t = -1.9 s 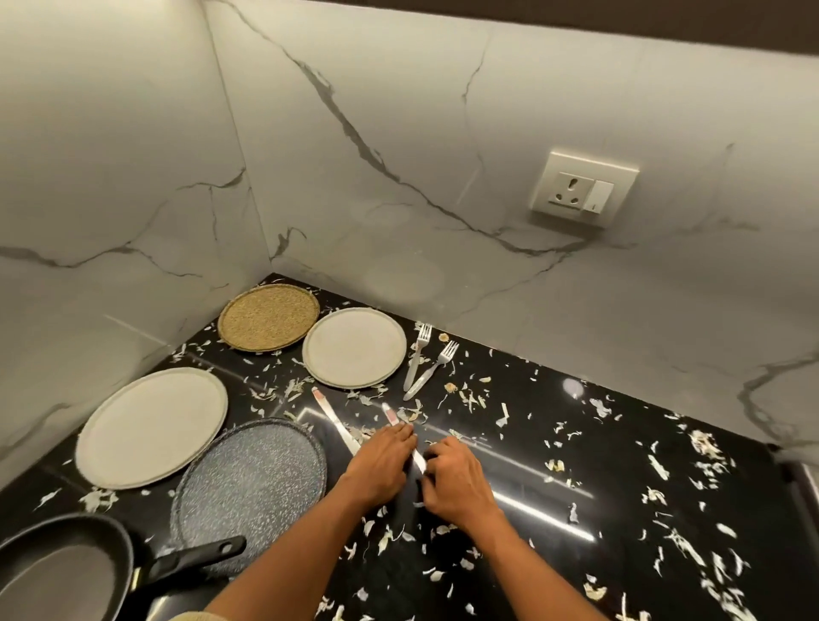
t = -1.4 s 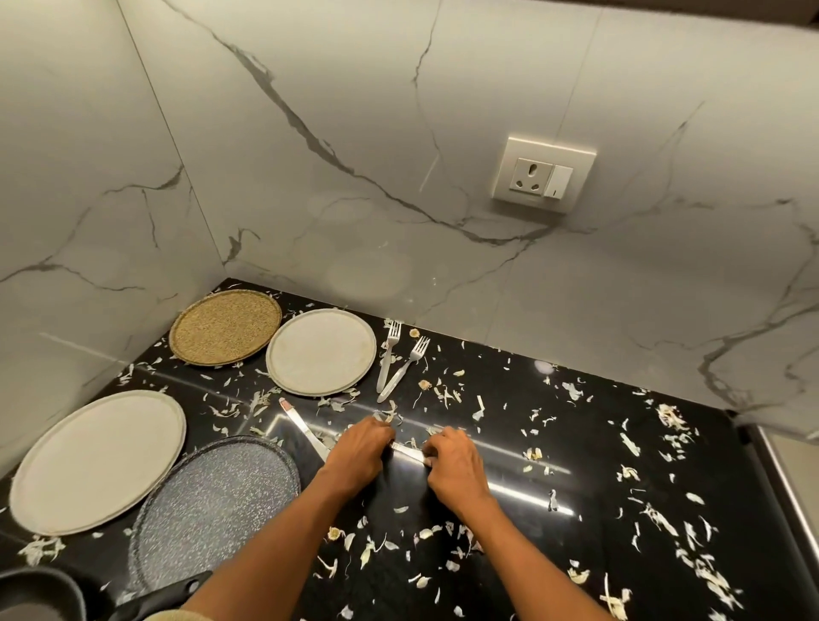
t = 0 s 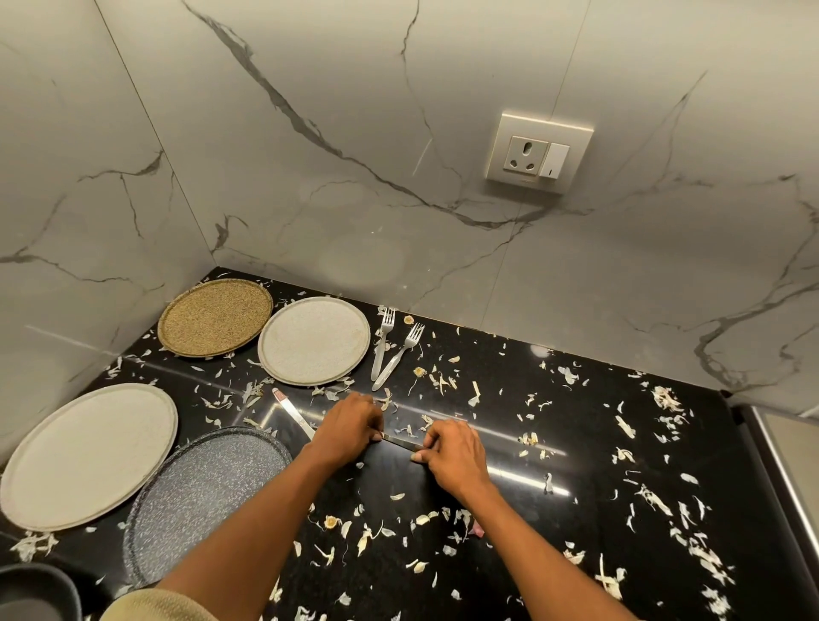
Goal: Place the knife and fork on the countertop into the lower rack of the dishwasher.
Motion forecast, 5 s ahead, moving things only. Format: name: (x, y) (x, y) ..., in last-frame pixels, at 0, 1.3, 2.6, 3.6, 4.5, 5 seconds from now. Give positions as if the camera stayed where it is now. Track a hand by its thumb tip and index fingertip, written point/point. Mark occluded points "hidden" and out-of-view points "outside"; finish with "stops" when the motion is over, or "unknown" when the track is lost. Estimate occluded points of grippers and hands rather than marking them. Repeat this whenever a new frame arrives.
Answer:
silver table knife: (402, 443) outside hidden hidden outside outside
left hand: (377, 436)/(377, 432) outside unknown
right hand: (410, 455)/(425, 449) outside unknown

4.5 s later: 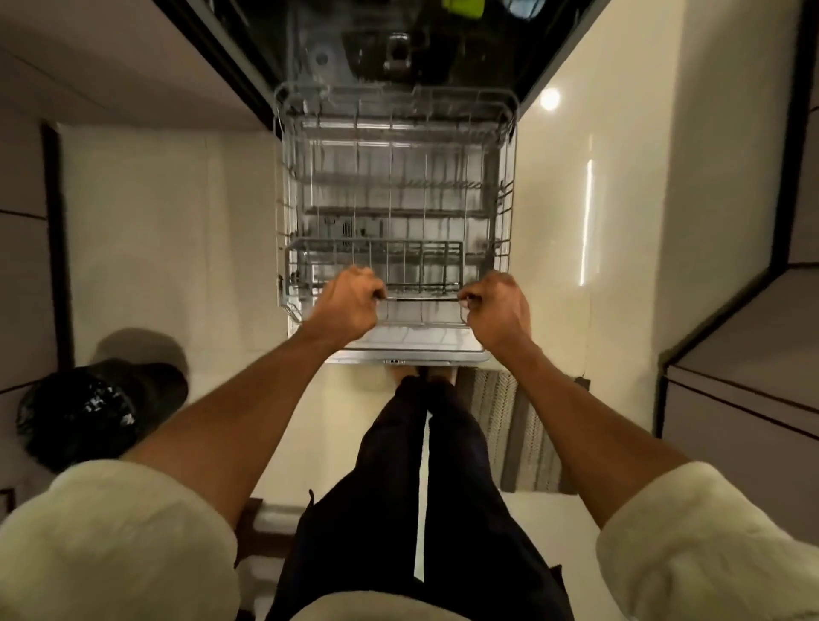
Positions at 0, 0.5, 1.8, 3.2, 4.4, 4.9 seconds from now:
silver table knife: (422, 300) (419, 279) (417, 285) hidden hidden hidden
left hand: (368, 303)/(381, 299) (379, 290)/(391, 283) (382, 290)/(390, 282) (352, 306)/(333, 256) outside outside
right hand: (474, 302)/(460, 297) (455, 282)/(445, 277) (452, 289)/(444, 285) (379, 298)/(374, 252) outside outside

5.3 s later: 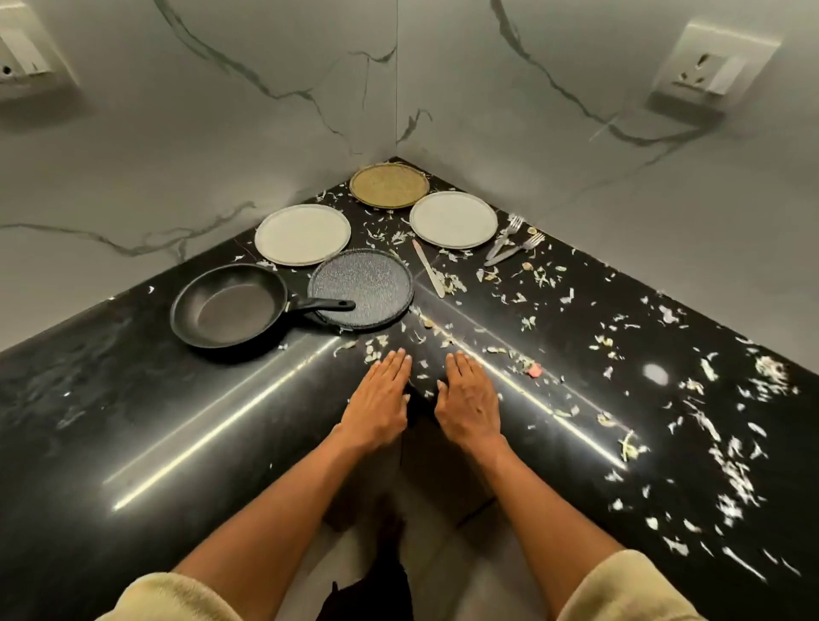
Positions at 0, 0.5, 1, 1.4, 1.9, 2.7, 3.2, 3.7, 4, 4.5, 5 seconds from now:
silver table knife: (429, 268) (429, 268) (427, 270) (432, 283) (431, 282) (462, 279) (553, 399) outside outside outside outside
left hand: (406, 390)/(405, 348) (409, 278)/(418, 251) (412, 259)/(427, 241) (417, 264)/(422, 264) (419, 262)/(423, 259) (434, 271)/(445, 269) (501, 375)/(530, 374) (625, 607)/(627, 615) outside outside outside
right hand: (443, 384)/(453, 354) (442, 295)/(439, 291) (432, 282)/(444, 283) (439, 289)/(449, 288) (437, 288)/(446, 287) (488, 296)/(484, 290) (572, 425)/(581, 412) outside outside outside unknown

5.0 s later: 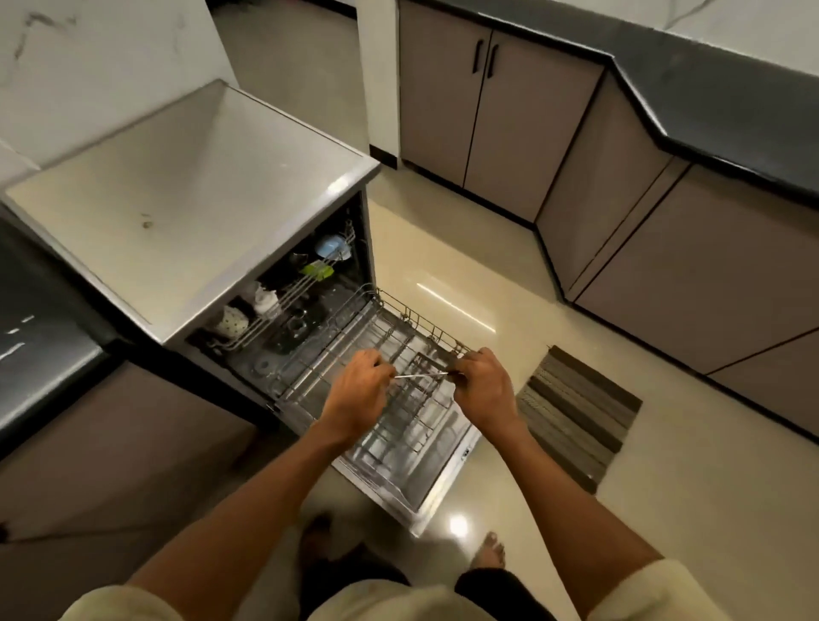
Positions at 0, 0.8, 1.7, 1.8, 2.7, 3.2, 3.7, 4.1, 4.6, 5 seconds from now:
silver table knife: (420, 375) (479, 354) (430, 368) (427, 374) (420, 385) hidden hidden hidden hidden hidden
left hand: (390, 379)/(392, 379) (449, 376)/(455, 375) (417, 389)/(417, 384) (415, 394)/(414, 389) (409, 408)/(407, 402) (410, 410)/(402, 399) (410, 401)/(384, 388) (378, 442)/(339, 431) outside outside
right hand: (452, 378)/(447, 372) (517, 344)/(501, 339) (446, 351)/(439, 355) (442, 356)/(436, 359) (439, 367)/(430, 370) (439, 367)/(430, 367) (426, 376)/(403, 367) (372, 421)/(350, 400) (164, 608)/(124, 572) outside

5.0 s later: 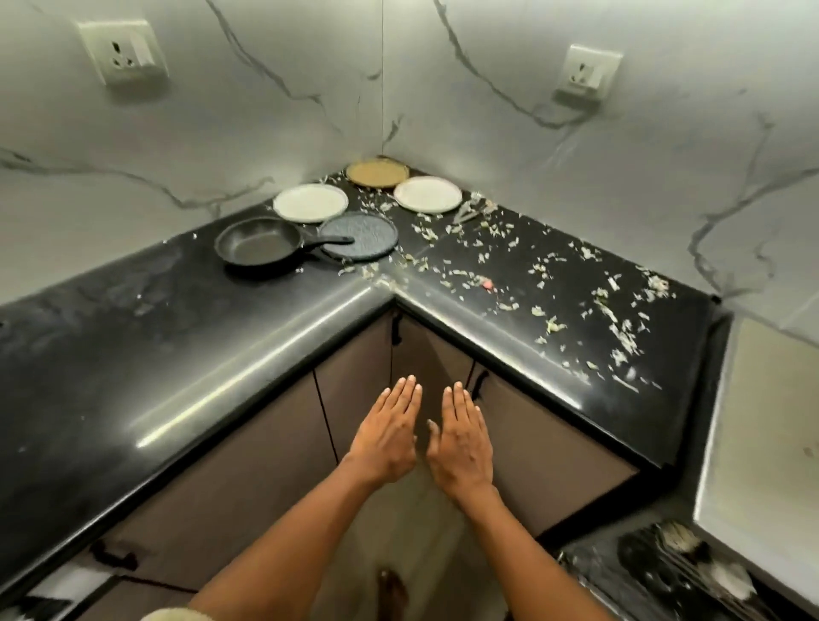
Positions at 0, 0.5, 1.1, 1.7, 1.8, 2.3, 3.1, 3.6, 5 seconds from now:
silver fork: (472, 214) (472, 214) (472, 214) (473, 211) (474, 219) (464, 226) (499, 266) (524, 314) outside
left hand: (413, 429)/(417, 380) (419, 290)/(421, 256) (453, 221)/(459, 204) (446, 232)/(456, 228) (445, 234)/(454, 230) (436, 231)/(446, 226) (463, 268)/(473, 261) (485, 308)/(494, 308) outside
right hand: (431, 420)/(451, 385) (429, 284)/(442, 262) (459, 228)/(466, 214) (475, 216)/(472, 205) (476, 219)/(473, 214) (482, 226)/(473, 220) (534, 286)/(524, 278) (550, 338)/(543, 328) outside

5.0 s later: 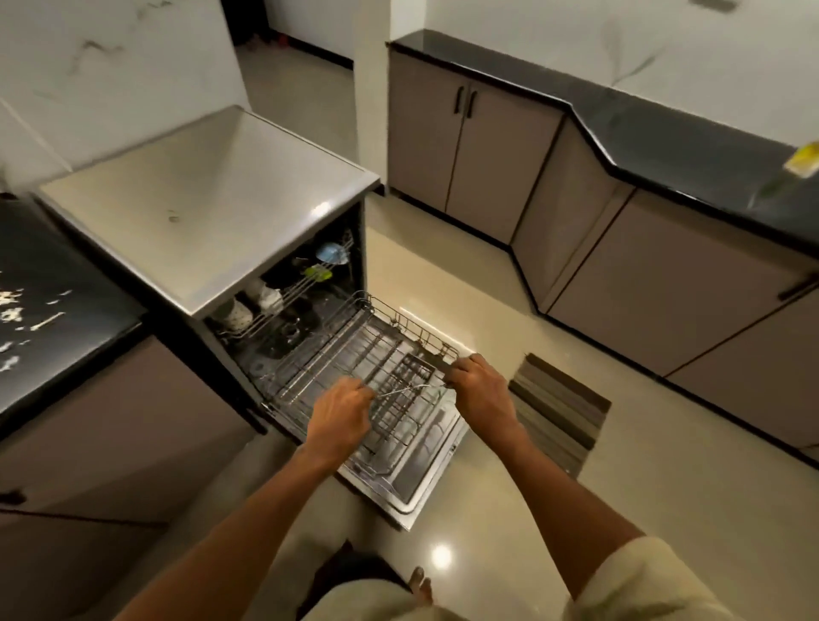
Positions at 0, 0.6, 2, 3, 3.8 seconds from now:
silver fork: (409, 388) (479, 343) (414, 349) (405, 373) hidden
left hand: (370, 402)/(374, 400) (437, 367)/(443, 368) (400, 377)/(401, 374) (396, 406)/(394, 398) (428, 383)/(401, 372)
right hand: (453, 386)/(446, 383) (499, 341)/(496, 335) (430, 339)/(424, 345) (426, 364)/(415, 366) (434, 359)/(412, 351)

